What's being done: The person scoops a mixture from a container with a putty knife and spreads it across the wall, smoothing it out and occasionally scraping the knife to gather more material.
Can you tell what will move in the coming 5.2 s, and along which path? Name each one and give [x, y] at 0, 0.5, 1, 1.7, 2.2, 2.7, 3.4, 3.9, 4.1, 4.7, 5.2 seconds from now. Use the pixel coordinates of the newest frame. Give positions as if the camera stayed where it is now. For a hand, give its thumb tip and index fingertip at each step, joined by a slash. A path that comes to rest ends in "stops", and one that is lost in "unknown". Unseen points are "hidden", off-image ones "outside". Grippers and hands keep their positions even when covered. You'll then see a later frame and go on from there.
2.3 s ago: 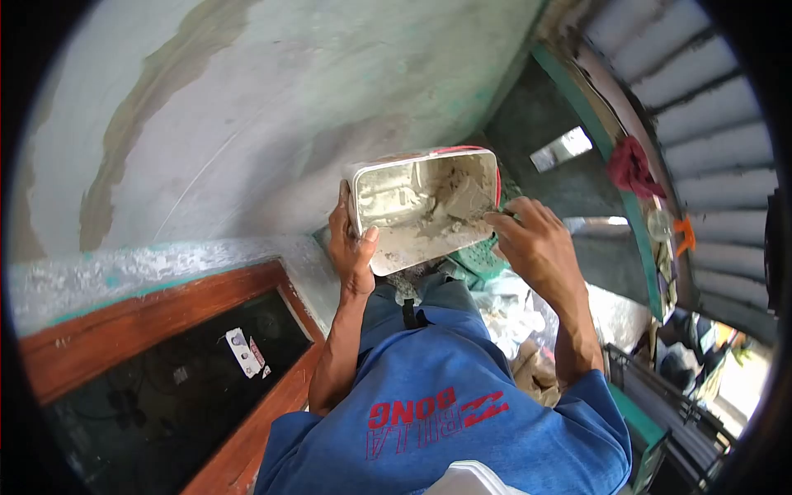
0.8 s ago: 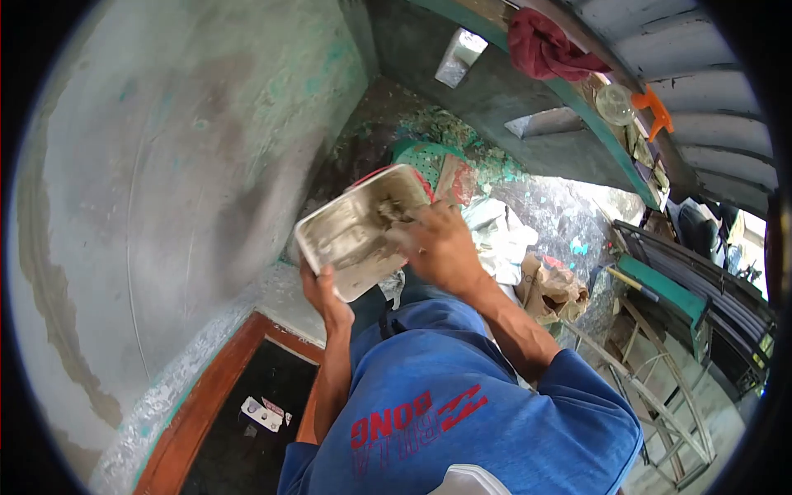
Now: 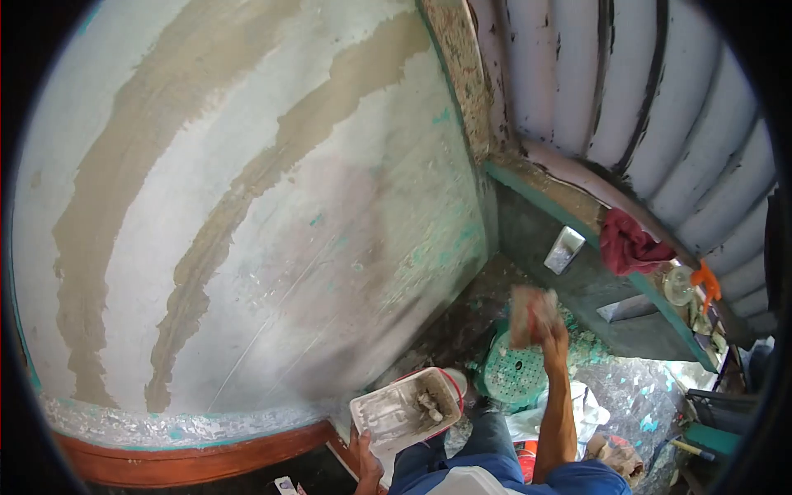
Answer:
white rectangular plastic tub with red handle: [406, 411] [384, 432] [368, 439] [339, 460] [355, 462] [385, 432] [405, 417] [385, 425] [390, 421] [406, 408] [386, 422]
wide red plastic scraper: [532, 316] [431, 46] [294, 150] [157, 397] [204, 396] [319, 217] [344, 147] [338, 176] [316, 146] [241, 281] [232, 260]
small metal putty knife: [429, 406] [407, 420] [389, 433] [375, 449] [367, 458] [404, 428] [425, 413] [405, 422] [409, 417] [427, 403] [408, 417]
left hand: [368, 433]/[365, 416] [354, 463]/[342, 445] [337, 463]/[330, 443] [321, 479]/[306, 466] [337, 484]/[326, 470] [351, 452]/[354, 432] [369, 439]/[364, 420] [349, 444]/[349, 424] [355, 439]/[354, 420] [368, 430]/[367, 410] [347, 442]/[345, 422]
right hand: [541, 321]/[543, 308] [436, 66]/[440, 59] [299, 197]/[287, 167] [181, 410]/[160, 397] [207, 408]/[203, 393] [313, 245]/[284, 230] [328, 194]/[321, 163] [336, 223]/[307, 198] [331, 182]/[295, 161] [286, 274]/[248, 262] [262, 250]/[242, 237]

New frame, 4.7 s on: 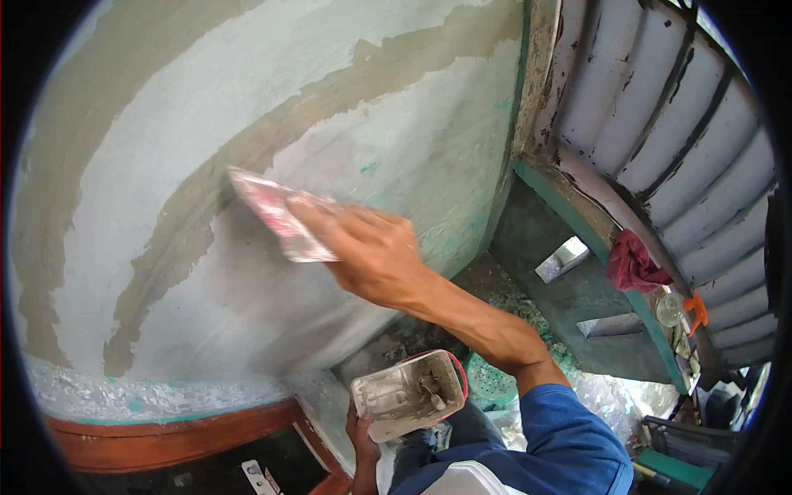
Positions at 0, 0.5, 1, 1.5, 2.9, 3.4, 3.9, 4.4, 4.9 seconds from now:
white rectangular plastic tub with red handle: [408, 395] [385, 408] [373, 414] [369, 417] [338, 444] [333, 441] [339, 436] [361, 422] [355, 431]
wide red plastic scraper: [285, 214] [279, 184] [541, 36] [283, 139] [118, 368] [113, 380] [156, 285] [550, 183] [343, 178]
small metal putty knife: [432, 391] [410, 404] [398, 411] [391, 414] [347, 443] [343, 441] [351, 434] [382, 419] [377, 424]
left hand: [367, 416]/[362, 393] [342, 429]/[336, 406] [328, 439]/[328, 417] [329, 439]/[324, 416] [331, 462]/[313, 449] [322, 461]/[306, 445] [315, 456]/[305, 438] [325, 447]/[321, 426] [317, 458]/[318, 441]
right hand: [345, 218]/[311, 188] [339, 176]/[324, 150] [534, 55]/[539, 52] [291, 180]/[286, 144] [128, 361]/[128, 376] [135, 386]/[125, 394] [203, 316]/[168, 314] [548, 211]/[547, 200] [345, 200]/[346, 174]

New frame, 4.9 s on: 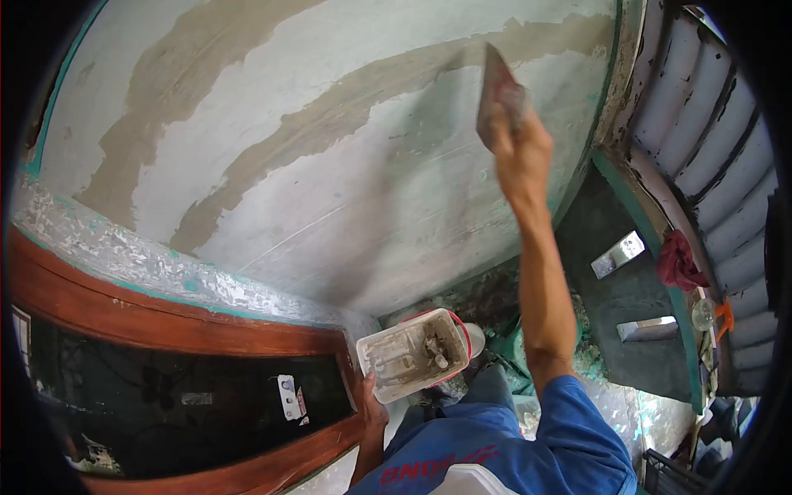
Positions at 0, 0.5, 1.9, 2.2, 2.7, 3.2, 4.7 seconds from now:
white rectangular plastic tub with red handle: [413, 354] [386, 370] [374, 383] [382, 370] [405, 347] [433, 306] [547, 334]
wide red plastic scraper: [499, 97] [262, 234] [231, 293] [512, 66] outside [572, 322] [505, 346]
small metal putty knife: [437, 351] [412, 366] hidden [408, 365] [428, 343] hidden [560, 342]
left hand: [369, 375]/[372, 360] [346, 387]/[348, 369] [347, 387]/[351, 367] [339, 384]/[343, 365] [358, 372]/[357, 353] [397, 324]/[377, 299] [500, 349]/[496, 350]
right hand: [498, 110]/[499, 96] [304, 251]/[266, 223] [259, 301]/[242, 289] [498, 101]/[501, 83] outside [585, 327]/[586, 320] [548, 347]/[555, 348]

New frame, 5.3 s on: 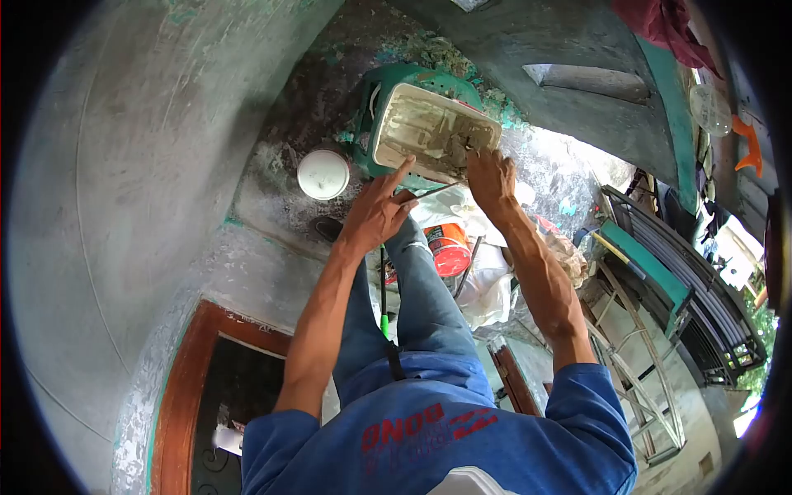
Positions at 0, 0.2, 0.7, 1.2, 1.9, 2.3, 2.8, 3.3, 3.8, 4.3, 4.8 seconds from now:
wide red plastic scraper: [429, 192] [428, 188] [432, 184] [388, 206] [460, 196] [445, 171] [469, 118] hidden hidden hidden hidden
small metal putty knife: [470, 147] [470, 152] [479, 156] [490, 161] [493, 221] [484, 170] hidden hidden hidden hidden hidden
left hand: [414, 202]/[408, 198] [403, 196]/[406, 184] [409, 195]/[412, 179] [374, 213]/[361, 198] [444, 183]/[422, 153] [416, 171]/[405, 133] [429, 182]/[396, 139] unknown
right hand: [475, 161]/[474, 154] [486, 158]/[487, 153] [462, 151]/[464, 149] [517, 184]/[517, 176] [505, 238]/[498, 229] [497, 192]/[500, 184] [482, 208]/[467, 156] unknown

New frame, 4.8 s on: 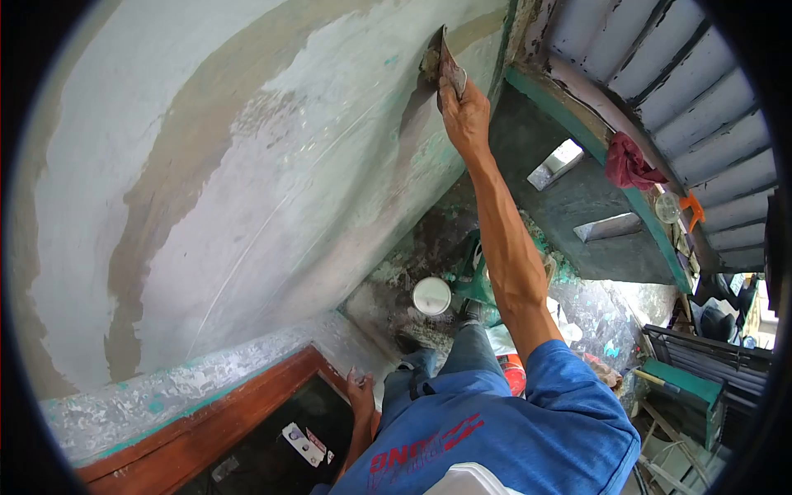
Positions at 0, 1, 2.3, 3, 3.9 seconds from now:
wide red plastic scraper: [450, 66] [257, 275] [197, 344] [322, 178] [249, 284]
small metal putty knife: hidden [355, 385] [415, 383] [416, 382] hidden
left hand: [369, 376]/[354, 368] [360, 375]/[347, 368] [417, 379]/[405, 379] [420, 378]/[406, 377] [394, 401]/[381, 397]
right hand: [445, 84]/[445, 83] [274, 303]/[265, 272] [225, 340]/[210, 355] [360, 190]/[323, 196] [277, 304]/[261, 275]

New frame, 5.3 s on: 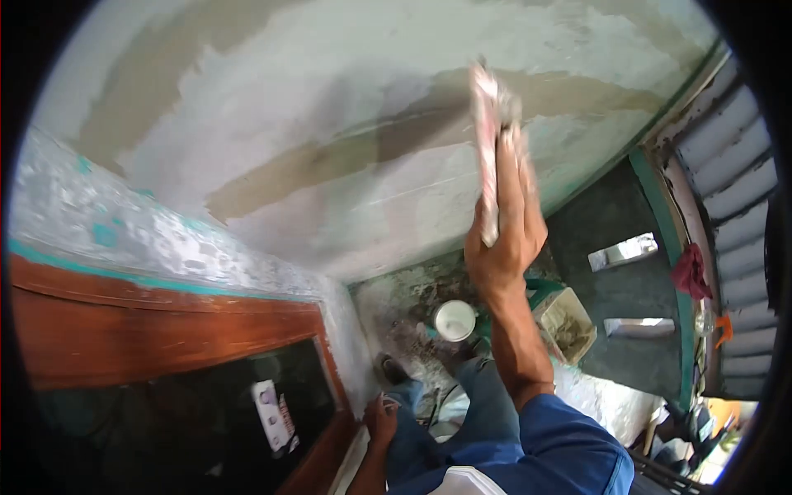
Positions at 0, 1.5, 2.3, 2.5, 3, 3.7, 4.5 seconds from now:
wide red plastic scraper: [493, 142] [348, 221] [254, 271] [225, 239] [287, 247] [435, 173] [528, 146]
small metal putty knife: [387, 401] hidden hidden hidden [403, 406] [415, 401] hidden
left hand: [398, 406]/[379, 393] [400, 403]/[382, 391] [398, 404]/[379, 393] [401, 403]/[380, 392] [405, 406]/[383, 399] [416, 401]/[391, 394] [407, 412]/[387, 400]
right hand: [489, 175]/[504, 134] [364, 237]/[343, 215] [270, 295]/[244, 272] [237, 259]/[205, 245] [323, 277]/[280, 277] [448, 202]/[414, 185] [515, 154]/[533, 126]

